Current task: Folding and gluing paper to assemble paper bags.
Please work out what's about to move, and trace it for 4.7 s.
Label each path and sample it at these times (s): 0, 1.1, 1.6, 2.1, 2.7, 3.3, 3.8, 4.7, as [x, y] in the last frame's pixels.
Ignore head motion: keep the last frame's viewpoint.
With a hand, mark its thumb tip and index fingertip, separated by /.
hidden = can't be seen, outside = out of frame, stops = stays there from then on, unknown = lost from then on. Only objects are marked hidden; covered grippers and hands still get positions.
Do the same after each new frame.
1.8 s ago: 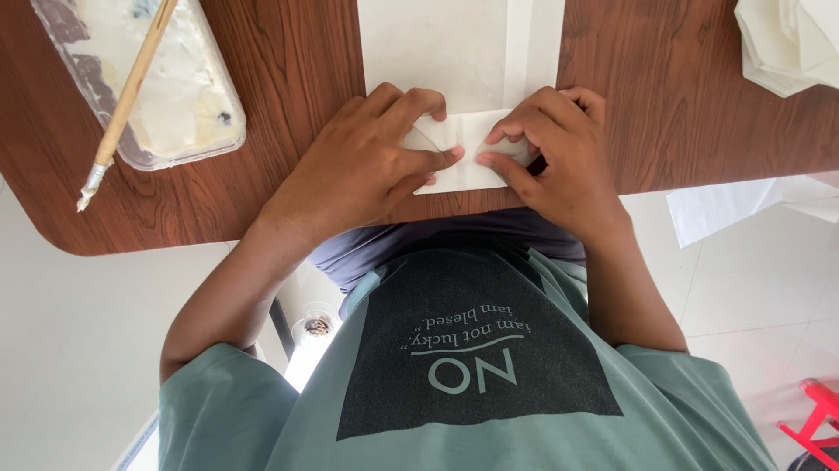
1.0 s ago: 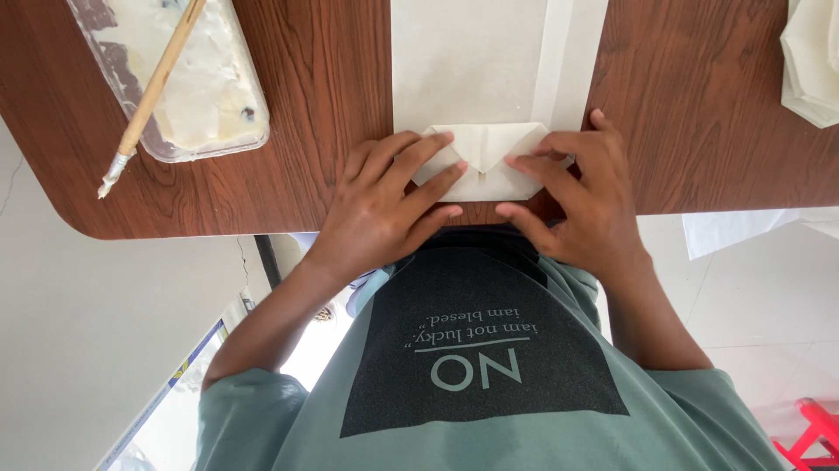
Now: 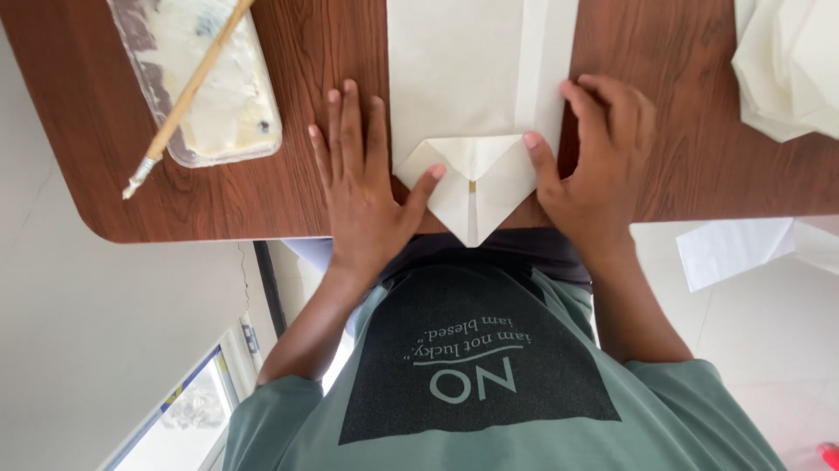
white paper bag: [477, 111] [466, 60] stops
wooden glue brush: [194, 86] [194, 86] [194, 86] [93, 45] [111, 37] outside outside [389, 66]
left hand: [441, 163]/[374, 97] [277, 178]/[227, 169] [255, 183]/[205, 180] [212, 185]/[199, 184] [170, 190]/[178, 183] [217, 129]/[160, 123] [203, 135]/[146, 112] [277, 136]/[144, 97]
right hand: [530, 129]/[565, 90] [351, 14]/outside outside outside [107, 91]/[115, 96] outside [296, 17]/outside [246, 88]/[242, 66]

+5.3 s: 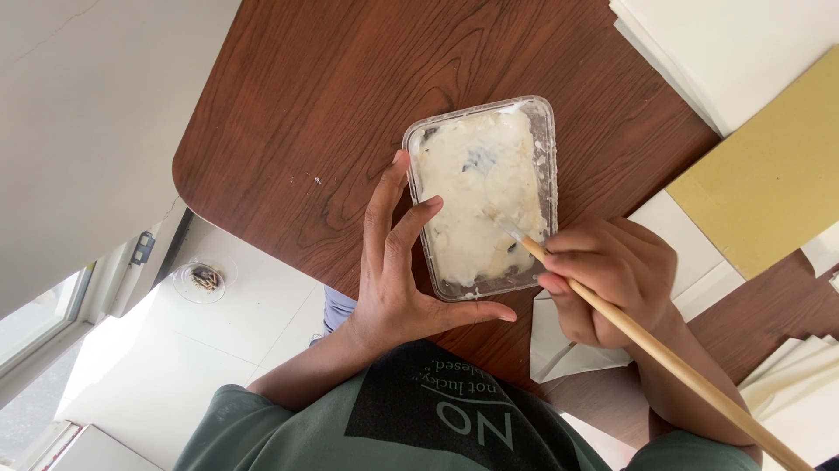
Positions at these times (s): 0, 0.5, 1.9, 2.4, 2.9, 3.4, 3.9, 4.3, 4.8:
white paper bag: [642, 268] [642, 268] [642, 268] [632, 301] [707, 309] [676, 298] stops
wooden glue brush: [649, 344] [646, 349] outside outside [798, 385] [733, 420] outside [698, 465] [701, 451]
clear plastic glue tub: [482, 198] [482, 195] [479, 159] stops
left hand: [517, 319]/[433, 202] [518, 298]/[444, 196] [530, 332]/[525, 314] [658, 325]/[676, 243] [726, 311]/[753, 254] [644, 321]/[694, 281] [630, 312]/[690, 278] stops
right hand: [552, 274]/[558, 263] [575, 281]/[581, 269] outside outside outside [704, 410]/[674, 381] [642, 405]/[637, 384] [649, 400]/[645, 380] [651, 400]/[640, 374]

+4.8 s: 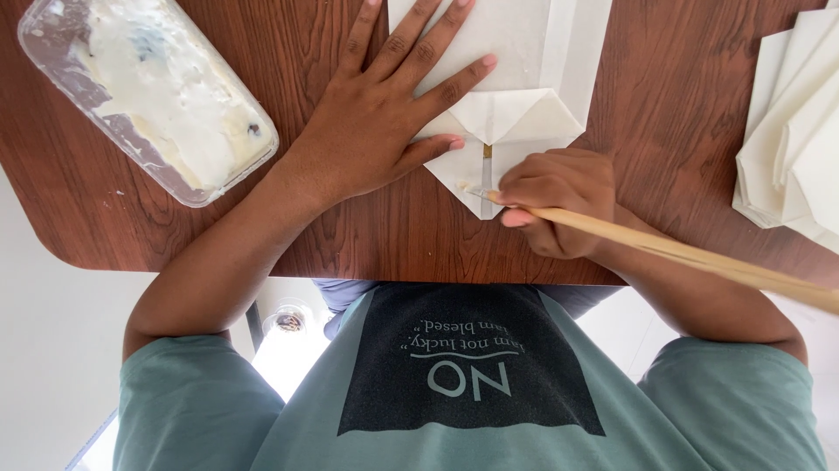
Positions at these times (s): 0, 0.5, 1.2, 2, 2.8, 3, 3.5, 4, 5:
wooden glue brush: [655, 246] [659, 100] [669, 108] [627, 98] [611, 96] [659, 107] [661, 266] [653, 280] [659, 220]
right hand: [512, 216]/[508, 196] [525, 149]/[525, 152] [532, 151]/[526, 157] [531, 138]/[530, 156] [510, 151]/[512, 165] [523, 145]/[521, 163] [539, 226]/[545, 208] [529, 230]/[534, 210] [547, 220]/[542, 211]

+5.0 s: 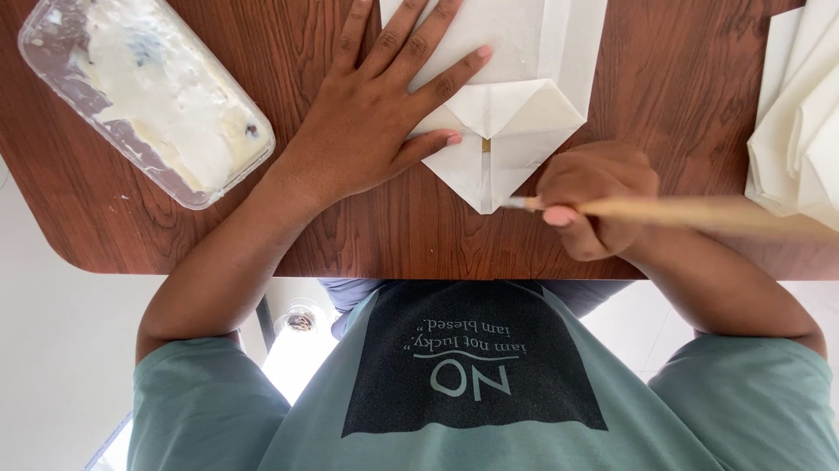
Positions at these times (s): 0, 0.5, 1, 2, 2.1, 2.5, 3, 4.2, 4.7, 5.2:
wooden glue brush: [662, 212] [612, 107] [680, 135] [674, 160] [685, 157] [636, 91] [660, 100] [644, 206] [603, 83] [683, 223]
left hand: [466, 130]/[488, 45] [467, 130]/[489, 44] [469, 130]/[491, 44] [466, 131]/[489, 45] [465, 131]/[490, 44] [466, 133]/[489, 45] [466, 130]/[489, 45] [471, 134]/[491, 43] [467, 136]/[491, 45] [456, 108]/[491, 44]
right hand: [545, 215]/[541, 205] [520, 183]/[511, 193] [562, 148]/[566, 175] [518, 201]/[514, 202] [558, 179]/[555, 182] [525, 175]/[518, 189] [528, 175]/[526, 191] [514, 205]/[516, 194] [526, 183]/[523, 198] [515, 212]/[512, 209]

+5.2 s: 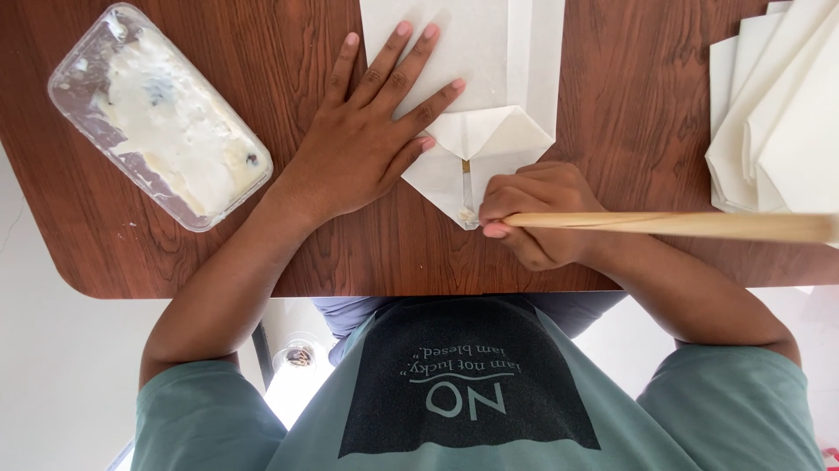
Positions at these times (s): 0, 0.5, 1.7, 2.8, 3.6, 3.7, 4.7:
wooden glue brush: [642, 224] [644, 204] [569, 110] [558, 131] [611, 167] [501, 186] [178, 131]
left hand: [437, 134]/[464, 78] [435, 133]/[463, 78] [435, 131]/[460, 73] [433, 131]/[458, 71] [428, 176]/[433, 182] [342, 204]/[345, 216] [112, 185]/[105, 182]
right hand: [492, 222]/[491, 221] [498, 211]/[490, 206] [520, 126]/[526, 156] [468, 215]/[477, 216] [492, 193]/[483, 185] [476, 189]/[469, 185] [256, 46]/[255, 30]

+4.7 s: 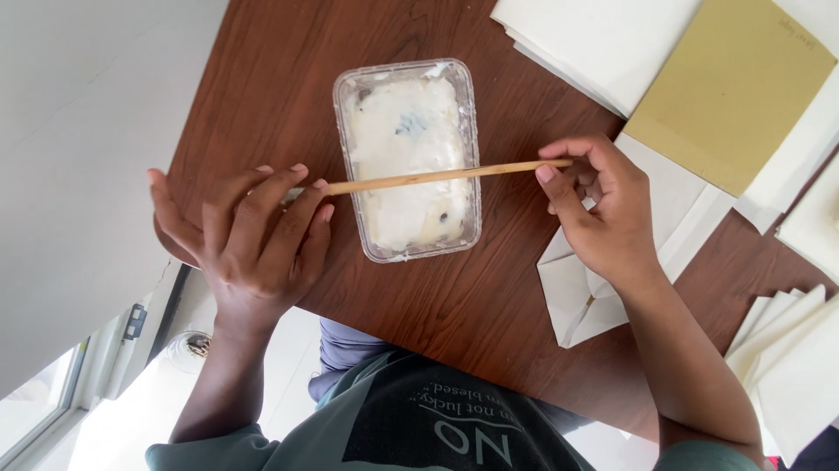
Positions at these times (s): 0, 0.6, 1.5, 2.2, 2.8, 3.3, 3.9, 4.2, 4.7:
white paper bag: [636, 235] [636, 235] [614, 247] [613, 243] [609, 245] [606, 244] [602, 244] stops
wooden glue brush: [413, 179] [405, 163] stops
left hand: [325, 193]/[321, 189] [496, 373]/[503, 365] [591, 323]/[578, 295] [596, 316]/[579, 287] [611, 320]/[591, 300] [607, 304]/[592, 294] [600, 288]/[598, 291] [577, 294]/[597, 296] [570, 300]/[593, 292]
right hand: [540, 169]/[543, 157] [580, 353]/[593, 360] [610, 325]/[615, 313] [615, 316]/[624, 313] [608, 315]/[615, 311] [607, 309]/[609, 306] [602, 294]/[612, 296] [601, 305]/[621, 286] [588, 311]/[626, 267]

